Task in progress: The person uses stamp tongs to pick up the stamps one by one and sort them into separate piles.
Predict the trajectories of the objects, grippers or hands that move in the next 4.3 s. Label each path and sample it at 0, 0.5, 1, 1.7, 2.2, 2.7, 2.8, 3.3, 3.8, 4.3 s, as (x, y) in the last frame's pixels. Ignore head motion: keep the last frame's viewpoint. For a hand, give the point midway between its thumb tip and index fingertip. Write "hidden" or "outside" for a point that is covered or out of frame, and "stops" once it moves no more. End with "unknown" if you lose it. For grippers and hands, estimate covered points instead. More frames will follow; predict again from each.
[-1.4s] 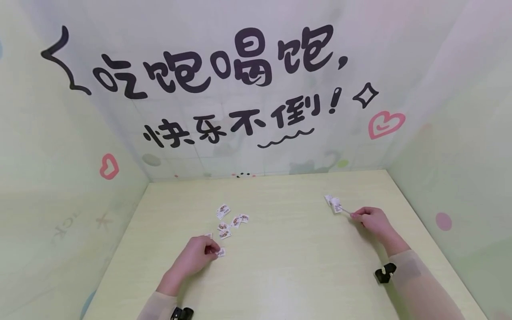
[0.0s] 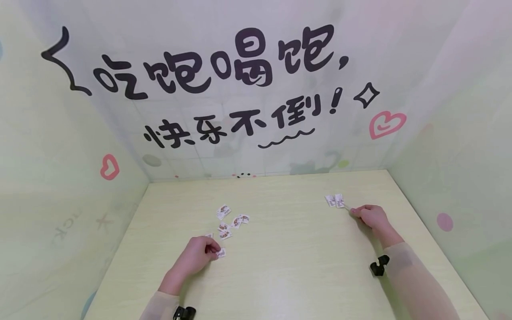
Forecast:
metal stamp tongs: (349, 208) (349, 209) (350, 210) (350, 210) (351, 210) (352, 210) (351, 210) (348, 208) (345, 206) (296, 220)
right hand: (343, 212) (345, 213) (346, 215) (347, 215) (349, 217) (349, 215) (349, 214) (346, 214) (339, 212) (293, 224)

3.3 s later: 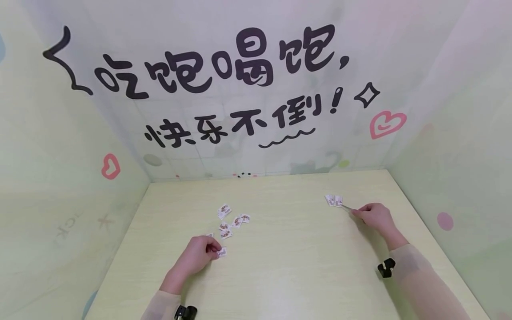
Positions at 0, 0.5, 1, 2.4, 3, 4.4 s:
metal stamp tongs: (349, 208) (345, 206) (297, 220) (234, 244) (233, 248) (282, 241)
white stamp with purple print: (222, 252) (221, 252) (221, 253) hidden (221, 252) (270, 240)
right hand: (347, 214) (340, 212) (293, 223) (230, 246) (231, 251) (279, 244)

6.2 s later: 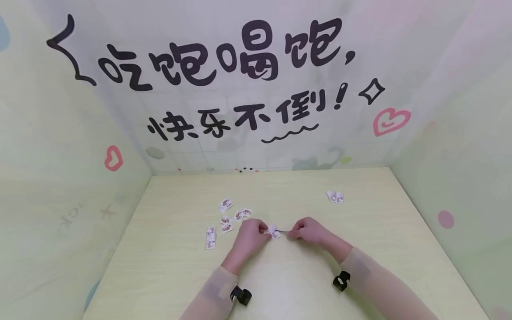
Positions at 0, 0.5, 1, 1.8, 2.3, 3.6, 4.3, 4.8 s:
metal stamp tongs: (284, 232) (286, 234) (287, 234) (286, 235) (294, 231) (339, 210) (354, 207) (354, 206)
white stamp with purple print: (274, 232) (276, 233) (275, 233) (275, 233) (282, 228) (329, 203) (344, 200) (345, 201)
left hand: (262, 232) (264, 233) (264, 234) (263, 232) (222, 231) (204, 236) stops
right hand: (282, 236) (284, 237) (283, 238) (283, 238) (290, 233) (333, 214) (348, 212) (349, 213)

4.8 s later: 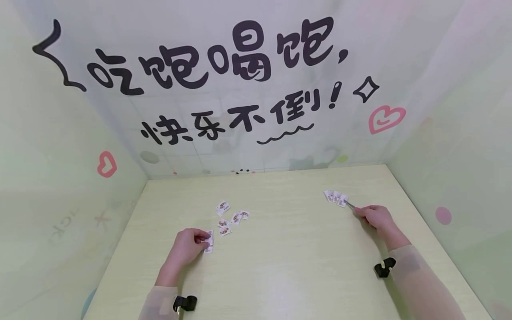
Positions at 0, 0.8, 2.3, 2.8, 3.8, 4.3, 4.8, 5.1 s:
metal stamp tongs: (351, 205) (353, 207) (238, 240) (224, 238) (220, 239) stops
right hand: (347, 212) (349, 215) (236, 242) (222, 242) (218, 244) stops

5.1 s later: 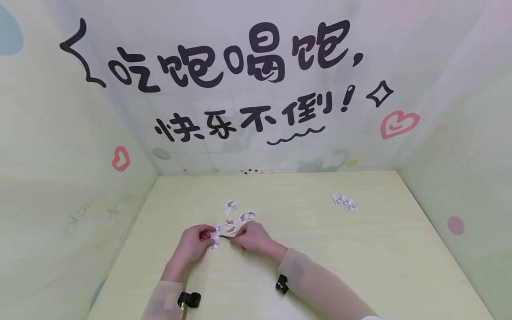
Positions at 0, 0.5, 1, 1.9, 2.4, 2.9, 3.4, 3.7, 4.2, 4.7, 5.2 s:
metal stamp tongs: (227, 237) (225, 236) (227, 239) (238, 237) (232, 242) (232, 238) (230, 239) (237, 237) (287, 244) (295, 236) (296, 236)
white stamp with purple print: (217, 232) (217, 233) (216, 233) (227, 231) (222, 237) (222, 237) (222, 237) (225, 237) (274, 251) (287, 246) (286, 244)
white stamp with purple print: (214, 244) (215, 244) (215, 244) (224, 242) (218, 248) (219, 247) stops
left hand: (207, 235) (207, 235) (206, 236) (206, 236) (212, 240) (212, 240) (212, 240) (214, 235) (260, 238) (276, 243) (276, 241)
right hand: (225, 242) (223, 241) (225, 244) (235, 240) (231, 244) (231, 241) (229, 243) (237, 240) (285, 238) (294, 232) (294, 234)

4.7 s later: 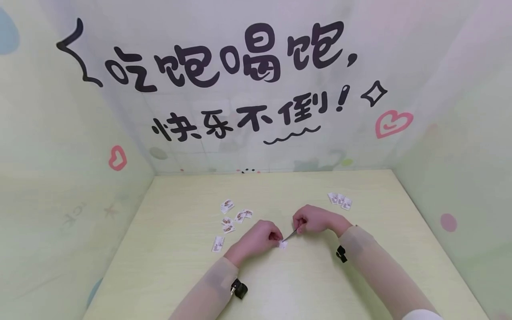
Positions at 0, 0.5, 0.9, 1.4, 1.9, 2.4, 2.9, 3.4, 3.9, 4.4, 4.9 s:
metal stamp tongs: (291, 235) (293, 234) (294, 235) (292, 232) (291, 232) (294, 233) (293, 236) (295, 236) (300, 233) (316, 227) (327, 225)
white stamp with purple print: (283, 244) (282, 242) (283, 234) (281, 238) (280, 241) (282, 236) (282, 235) (283, 234) (287, 229) (303, 222) (314, 218)
left hand: (272, 241) (272, 240) (272, 236) (272, 235) (270, 239) (272, 237) (273, 236) (275, 234) (258, 231) (214, 240) (211, 244)
right hand: (290, 231) (290, 232) (293, 234) (293, 228) (290, 227) (290, 233) (291, 236) (292, 236) (298, 233) (312, 229) (324, 227)

